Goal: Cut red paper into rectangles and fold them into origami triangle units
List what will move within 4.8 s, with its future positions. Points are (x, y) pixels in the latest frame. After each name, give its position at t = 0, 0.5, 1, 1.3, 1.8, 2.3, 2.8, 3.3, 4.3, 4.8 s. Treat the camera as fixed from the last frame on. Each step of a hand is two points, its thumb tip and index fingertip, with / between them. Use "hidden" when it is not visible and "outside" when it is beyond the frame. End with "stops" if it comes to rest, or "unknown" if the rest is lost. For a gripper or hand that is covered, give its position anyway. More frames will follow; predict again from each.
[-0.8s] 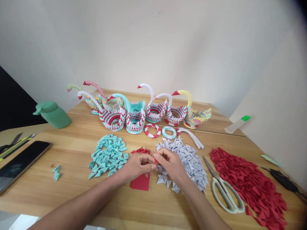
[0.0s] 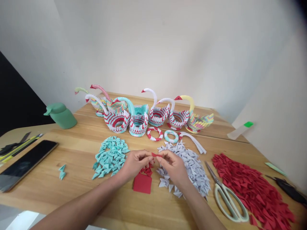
small folded red paper: (155, 155) (154, 158) (153, 159) (153, 160) (152, 160) (151, 159) (150, 163) (153, 157) (154, 158) (156, 162)
left hand: (155, 157)/(153, 160) (153, 154)/(151, 161) (154, 155)/(152, 162) (154, 154)/(152, 163) (154, 155)/(151, 163) (152, 153)/(149, 162) (153, 157)/(150, 164) (152, 159)/(154, 165) (153, 160)/(149, 168) (156, 164)/(155, 170)
right hand: (158, 157)/(157, 158) (160, 156)/(154, 151) (159, 155)/(156, 162) (157, 156)/(155, 160) (155, 157)/(154, 161) (159, 159)/(155, 159) (157, 163)/(152, 164) (158, 157)/(156, 160) (155, 159)/(154, 161) (158, 157)/(159, 163)

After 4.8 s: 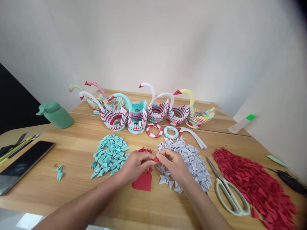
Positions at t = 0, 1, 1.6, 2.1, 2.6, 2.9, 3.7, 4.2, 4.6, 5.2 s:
left hand: (155, 162)/(155, 168) (154, 161)/(155, 164) (155, 159)/(154, 160) (153, 155)/(150, 160) (157, 162)/(153, 166) (156, 158)/(151, 163) (156, 158)/(151, 162) (155, 160)/(151, 166) (154, 163)/(151, 168) (154, 163)/(152, 167)
right hand: (157, 154)/(159, 161) (157, 153)/(162, 165) (157, 154)/(160, 165) (157, 155)/(156, 161) (156, 157)/(160, 165) (164, 150)/(159, 162) (156, 154)/(158, 161) (157, 154)/(159, 164) (155, 156)/(158, 164) (156, 157)/(158, 165)

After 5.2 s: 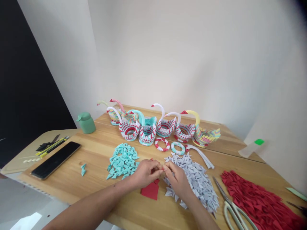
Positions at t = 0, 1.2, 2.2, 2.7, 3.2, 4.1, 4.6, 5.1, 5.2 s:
left hand: (161, 172)/(159, 175) (159, 175)/(156, 178) (161, 164)/(160, 172) (161, 167)/(160, 166) (161, 162)/(157, 162) (158, 165)/(160, 167) (159, 167)/(161, 169) (160, 168)/(163, 162) (159, 168)/(164, 163)
right hand: (163, 166)/(165, 174) (162, 169)/(163, 175) (167, 164)/(167, 172) (165, 163)/(164, 167) (163, 164)/(161, 164) (164, 165)/(161, 164) (164, 166)/(161, 165) stops

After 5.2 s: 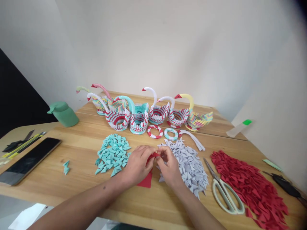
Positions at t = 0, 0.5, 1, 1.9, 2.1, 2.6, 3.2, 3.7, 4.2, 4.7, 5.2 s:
left hand: (152, 158)/(157, 152) (149, 154)/(152, 144) (151, 156)/(154, 146) (151, 157)/(156, 147) (155, 158)/(159, 149) (155, 155)/(160, 153) (153, 153)/(154, 157) (154, 157)/(152, 161) (154, 155)/(152, 158) (156, 159)/(155, 157) (157, 157)/(155, 157)
right hand: (156, 154)/(157, 154) (157, 152)/(154, 150) (155, 156)/(152, 156) (157, 153)/(155, 153) (156, 154)/(156, 153) (159, 154)/(156, 145) (154, 157)/(152, 150) (156, 154)/(155, 156) (155, 154)/(155, 158) (157, 154)/(158, 158) (158, 152)/(159, 156)

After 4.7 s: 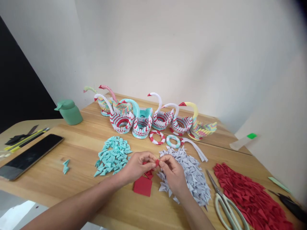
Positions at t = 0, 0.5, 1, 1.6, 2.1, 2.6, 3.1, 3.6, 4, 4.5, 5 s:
left hand: (158, 166)/(157, 163) (160, 164)/(158, 164) (157, 159)/(155, 165) (157, 159)/(156, 166) (156, 158)/(157, 163) (157, 164)/(159, 163) (156, 161)/(156, 162) (155, 162)/(157, 161) (155, 162)/(158, 161) (154, 160)/(154, 165) (157, 158)/(160, 164)

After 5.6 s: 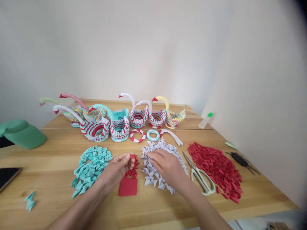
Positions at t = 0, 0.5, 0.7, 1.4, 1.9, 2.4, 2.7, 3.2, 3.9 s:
cream-handled scissors: (199, 174) (196, 172) (199, 172) (158, 184) (158, 181) (151, 179) (155, 180) (153, 179) (151, 179)
left hand: (132, 154)/(135, 157) (129, 153)/(132, 154) (129, 153)/(133, 155) (132, 157)/(136, 158) (132, 155)/(136, 157) (131, 155)/(135, 156) (127, 152)/(130, 155) (130, 155)/(134, 156) (127, 151)/(129, 154)
right hand: (152, 159)/(147, 156) (198, 178)/(195, 174) (200, 177)/(196, 170) (164, 189)/(155, 181) (163, 185)/(155, 178) (158, 183)/(150, 174) (159, 185)/(153, 177) (156, 183)/(150, 176) (155, 184)/(150, 176)

